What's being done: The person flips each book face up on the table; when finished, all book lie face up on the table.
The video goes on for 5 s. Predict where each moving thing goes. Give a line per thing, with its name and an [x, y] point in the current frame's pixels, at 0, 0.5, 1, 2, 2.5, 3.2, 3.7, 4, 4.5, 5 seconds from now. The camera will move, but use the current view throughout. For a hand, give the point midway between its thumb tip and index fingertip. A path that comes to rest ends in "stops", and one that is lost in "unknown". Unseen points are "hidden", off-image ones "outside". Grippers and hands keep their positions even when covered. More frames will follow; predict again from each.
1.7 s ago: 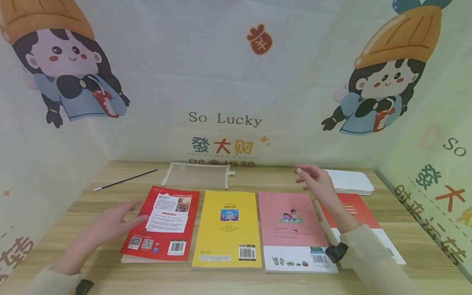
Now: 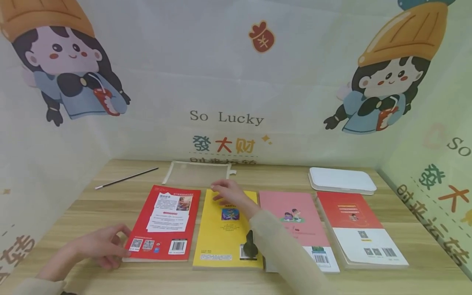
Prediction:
red book with colorful illustrated cover: [164, 223] [164, 223] [164, 223] [165, 224] [165, 223] [170, 217] [174, 212] [177, 207] [179, 203] [176, 202]
left hand: [134, 238] [133, 240] [134, 241] [135, 242] [133, 243] [133, 237] [136, 230] [138, 224] stops
right hand: [208, 183] [194, 185] [192, 186] [194, 183] [195, 182] [204, 180] [209, 176] [210, 171] [211, 162] [210, 160]

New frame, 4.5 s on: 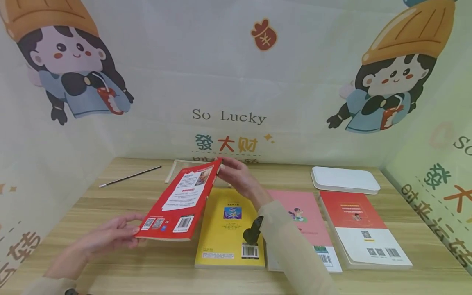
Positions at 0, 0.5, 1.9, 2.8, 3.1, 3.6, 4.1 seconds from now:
red book with colorful illustrated cover: [181, 202] [178, 200] [183, 186] [165, 163] [164, 162] [170, 175] [171, 197]
left hand: [144, 219] [144, 222] [146, 207] [140, 197] [142, 198] [137, 196] [130, 202]
right hand: [214, 160] [212, 159] [222, 158] [215, 166] [214, 164] [214, 167] [212, 172]

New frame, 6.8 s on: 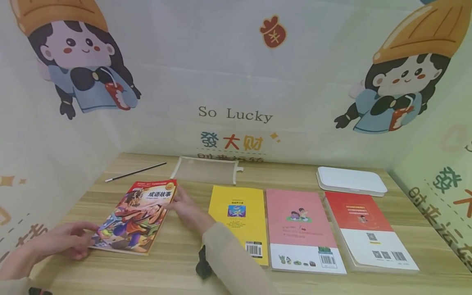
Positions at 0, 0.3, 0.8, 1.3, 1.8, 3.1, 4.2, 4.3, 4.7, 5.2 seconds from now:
yellow book: [236, 225] [236, 225] [236, 225] [236, 225] [236, 225] [236, 225] [235, 218] [235, 217] [234, 214] [236, 203]
left hand: [102, 228] [102, 227] [133, 201] [174, 213] [192, 222] [200, 234] [201, 237] [201, 236] [199, 229] [196, 217]
right hand: [168, 191] [170, 190] [186, 180] [211, 191] [238, 191] [253, 182] [256, 174] [257, 175] [259, 174] [263, 165]

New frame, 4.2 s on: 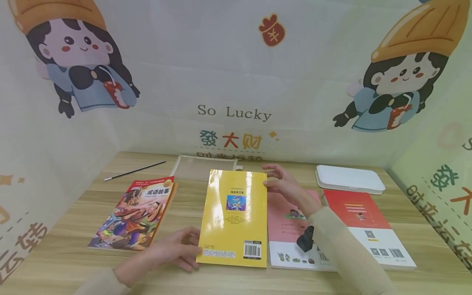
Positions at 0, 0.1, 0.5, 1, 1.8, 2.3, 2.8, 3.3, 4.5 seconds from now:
yellow book: [235, 216] [234, 216] [233, 212] [235, 202] [234, 194] [235, 198] [234, 187] [237, 185] [229, 190]
left hand: [200, 235] [200, 234] [198, 227] [196, 216] [197, 219] [197, 221] [187, 205] [193, 211] [187, 204]
right hand: [256, 173] [256, 174] [258, 173] [262, 164] [265, 150] [265, 152] [271, 154] [272, 152] [264, 159]

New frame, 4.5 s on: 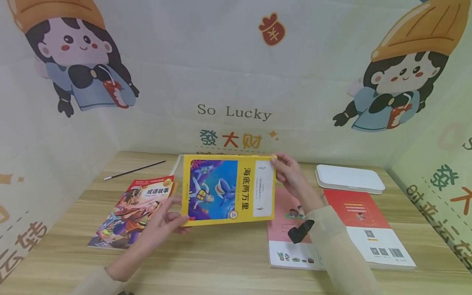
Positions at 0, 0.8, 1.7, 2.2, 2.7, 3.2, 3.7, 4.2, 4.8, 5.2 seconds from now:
yellow book: [229, 189] [224, 184] [222, 208] [219, 217] [213, 220] [209, 226] [206, 226] [206, 226] [204, 226] [200, 222]
left hand: [186, 203] [184, 204] [172, 190] [169, 211] [165, 222] [165, 233] [165, 235] [166, 235] [167, 238] [166, 240]
right hand: [264, 159] [258, 177] [254, 187] [247, 185] [237, 184] [231, 187] [226, 187] [237, 191] [232, 196] [226, 190]

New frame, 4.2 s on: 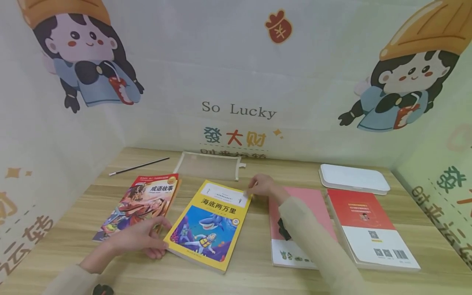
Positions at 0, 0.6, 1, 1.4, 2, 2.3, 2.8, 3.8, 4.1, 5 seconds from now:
yellow book: [209, 224] [208, 223] [204, 219] stops
left hand: [170, 232] [171, 234] [170, 236] [168, 236] [173, 229] [187, 220] [211, 227] [252, 232] [258, 233] [266, 241]
right hand: [240, 189] [235, 194] [230, 188] [226, 186] [232, 184] [242, 187] [259, 189] [300, 184] [302, 184] [306, 181]

